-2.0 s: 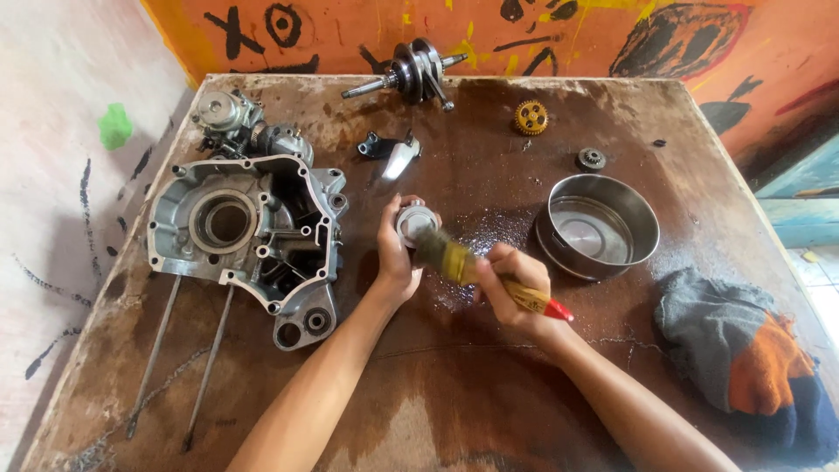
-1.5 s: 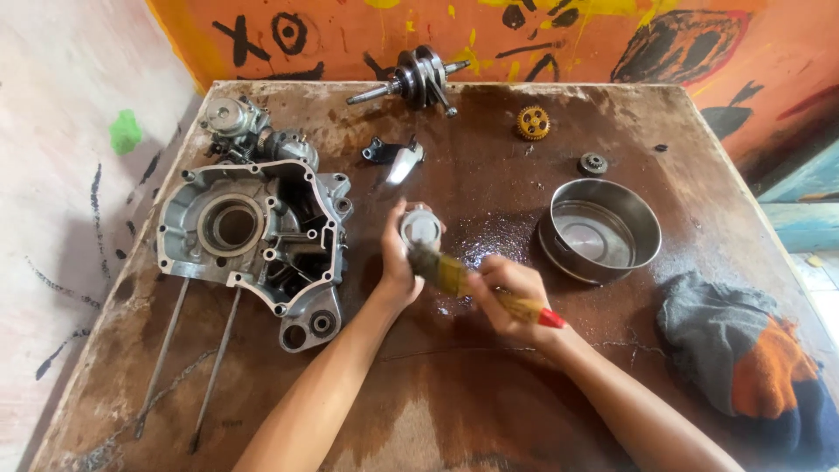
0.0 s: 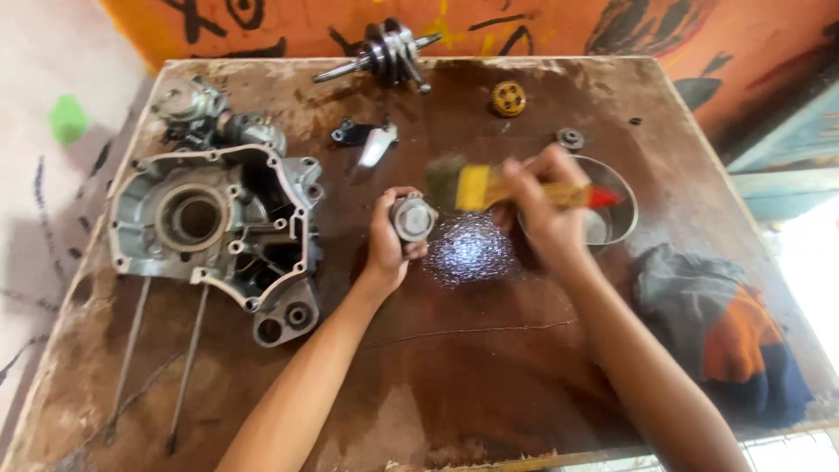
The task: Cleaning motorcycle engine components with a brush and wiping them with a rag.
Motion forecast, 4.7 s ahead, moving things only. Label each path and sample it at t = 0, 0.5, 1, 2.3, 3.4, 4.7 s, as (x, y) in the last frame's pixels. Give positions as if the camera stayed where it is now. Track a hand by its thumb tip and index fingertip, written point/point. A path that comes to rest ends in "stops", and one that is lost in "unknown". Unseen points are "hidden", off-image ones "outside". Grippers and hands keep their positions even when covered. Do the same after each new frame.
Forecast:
yellow paintbrush with red tip: (514, 191) (461, 256) (467, 257) (467, 258) (469, 261) (476, 259)
left hand: (389, 190)/(415, 196) (378, 186)/(404, 190) (381, 185)/(409, 191) (382, 185)/(411, 193) (370, 189)/(401, 195) (362, 186)/(407, 191)
right hand: (511, 167)/(524, 184) (465, 235)/(478, 245) (470, 237)/(487, 245) (461, 246)/(473, 251) (466, 245)/(482, 251) (470, 244)/(485, 251)

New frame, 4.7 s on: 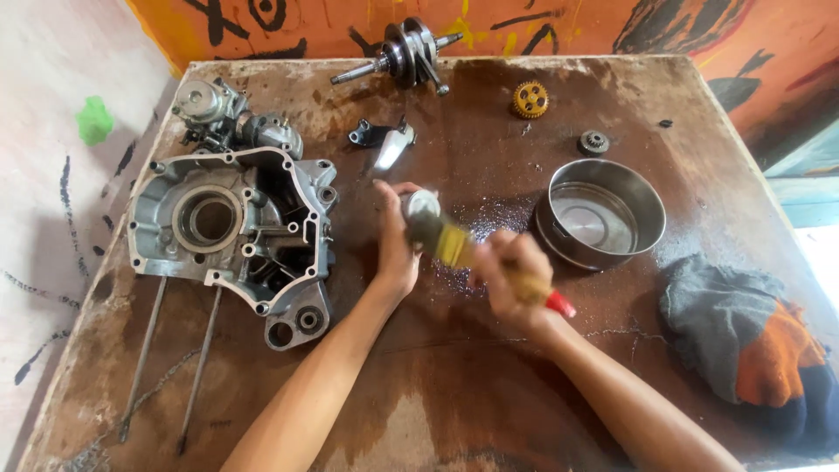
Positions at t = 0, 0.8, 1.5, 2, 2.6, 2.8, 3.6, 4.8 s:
silver metal piston: (421, 210) (420, 217) (421, 207) (460, 209) (487, 118) (488, 133) (384, 104) (400, 197)
yellow paintbrush with red tip: (486, 262) (502, 254) (514, 253) hidden (602, 48) (568, 65) (554, 23) (554, 23)
grey, orange and navy rag: (747, 344) (747, 344) (747, 344) (747, 344) (747, 344) (747, 344) (747, 344) (552, 259)
left hand: (375, 186)/(420, 192) (376, 190)/(431, 199) (396, 188)/(431, 197) (459, 182)/(468, 191) (498, 97)/(483, 110) (499, 113)/(481, 124) (354, 88)/(393, 112) (372, 174)/(403, 174)
right hand: (482, 246)/(497, 254) (490, 242)/(504, 250) (483, 238)/(500, 247) (598, 107)/(598, 117) (568, 56)/(559, 90) (551, 71)/(549, 105) (619, 195)/(643, 199) (429, 192)/(433, 172)

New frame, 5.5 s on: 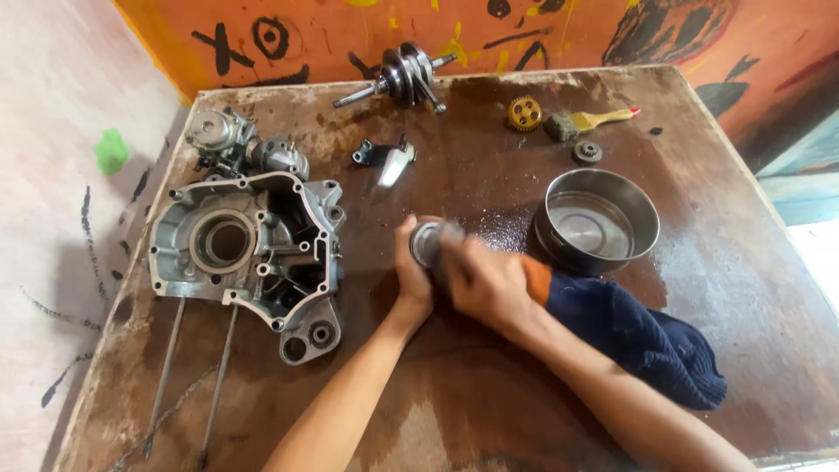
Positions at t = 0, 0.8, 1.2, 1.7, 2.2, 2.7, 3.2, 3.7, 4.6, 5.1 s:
silver metal piston: (427, 243) (436, 244) (442, 242) (449, 244) (425, 242) (428, 242) (435, 241) (442, 241) (442, 240) (437, 250)
grey, orange and navy rag: (593, 311) (598, 313) (606, 316) (614, 317) (613, 311) (626, 314) (612, 320) (605, 318) (603, 313) (612, 310)
left hand: (406, 220)/(436, 223) (409, 224)/(440, 231) (419, 226)/(447, 237) (423, 227)/(453, 237) (398, 223)/(438, 227) (402, 227)/(434, 228) (409, 223)/(443, 239) (428, 221)/(420, 221) (420, 222)/(441, 224) (420, 224)/(439, 239)
right hand: (452, 245)/(455, 222) (439, 282)/(430, 262) (448, 275)/(440, 259) (447, 280)/(442, 261) (444, 275)/(434, 265) (454, 250)/(455, 236) (461, 239)/(464, 222) (454, 254)/(458, 240) (450, 262)/(453, 252) (453, 267)/(453, 251)

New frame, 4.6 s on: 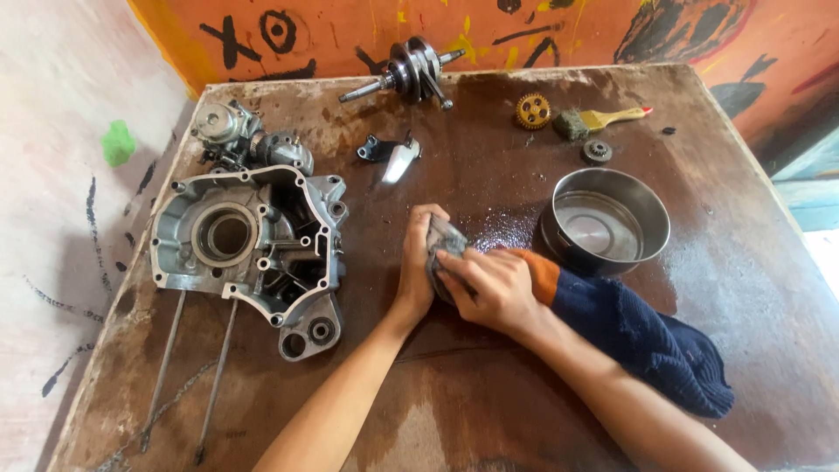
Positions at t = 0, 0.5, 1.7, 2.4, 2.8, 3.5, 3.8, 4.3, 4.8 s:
silver metal piston: (442, 236) (436, 246) (435, 250) (437, 253) (434, 250) (437, 253) (433, 248) (436, 245) (441, 235)
left hand: (419, 217)/(441, 220) (419, 220)/(439, 235) (419, 216)/(442, 234) (423, 219)/(443, 239) (419, 215)/(447, 243) (420, 217)/(448, 243) (412, 211)/(439, 232) (405, 203)/(456, 225) (420, 207)/(454, 217)
right hand: (449, 258)/(452, 248) (452, 264)/(452, 247) (458, 242)/(460, 234) (456, 259)/(456, 254) (437, 282)/(441, 273) (442, 279)/(446, 269) (452, 264)/(450, 263) (457, 243)/(455, 241) (460, 244)/(457, 242)

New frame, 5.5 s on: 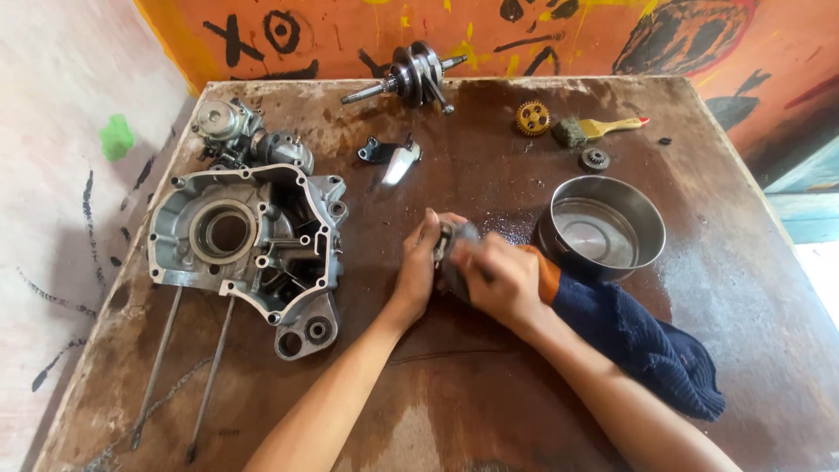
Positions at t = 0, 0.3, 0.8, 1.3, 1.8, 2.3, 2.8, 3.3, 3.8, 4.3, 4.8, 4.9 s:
left hand: (428, 213)/(461, 222) (426, 215)/(465, 222) (439, 218)/(463, 224) (436, 216)/(446, 222) (436, 219)/(448, 224) (444, 221)/(449, 229) (437, 223)/(441, 227) (433, 221)/(447, 213) (420, 217)/(457, 221) (454, 224)/(466, 219) (418, 217)/(446, 233) (413, 214)/(452, 234)
right hand: (452, 269)/(456, 261) (471, 243)/(469, 241) (479, 229)/(484, 225) (474, 237)/(475, 235) (472, 236)/(477, 233) (472, 238)/(480, 234) (477, 235)/(480, 236) (473, 240)/(477, 238) (455, 264)/(461, 258) (487, 225)/(495, 219) (445, 278)/(463, 239) (445, 283)/(450, 258)

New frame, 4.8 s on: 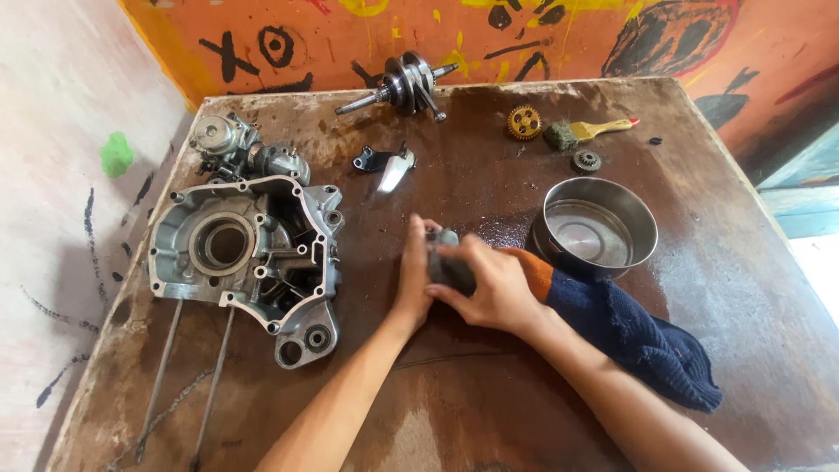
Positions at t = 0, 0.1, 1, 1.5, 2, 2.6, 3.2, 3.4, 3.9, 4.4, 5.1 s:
left hand: (411, 222)/(439, 237) (406, 219)/(445, 238) (415, 223)/(441, 248) (417, 225)/(443, 257) (415, 223)/(442, 249) (411, 224)/(437, 240) (418, 226)/(448, 250) (419, 226)/(444, 247) (431, 226)/(442, 247) (406, 223)/(434, 230) (406, 222)/(442, 240)
right hand: (438, 281)/(455, 242) (438, 286)/(443, 261) (453, 247)/(458, 237) (455, 243)/(461, 234) (455, 241)/(461, 233) (440, 275)/(435, 267) (448, 255)/(450, 251) (445, 269)/(442, 265) (458, 251)/(464, 249) (452, 253)/(452, 253) (443, 266)/(446, 260)

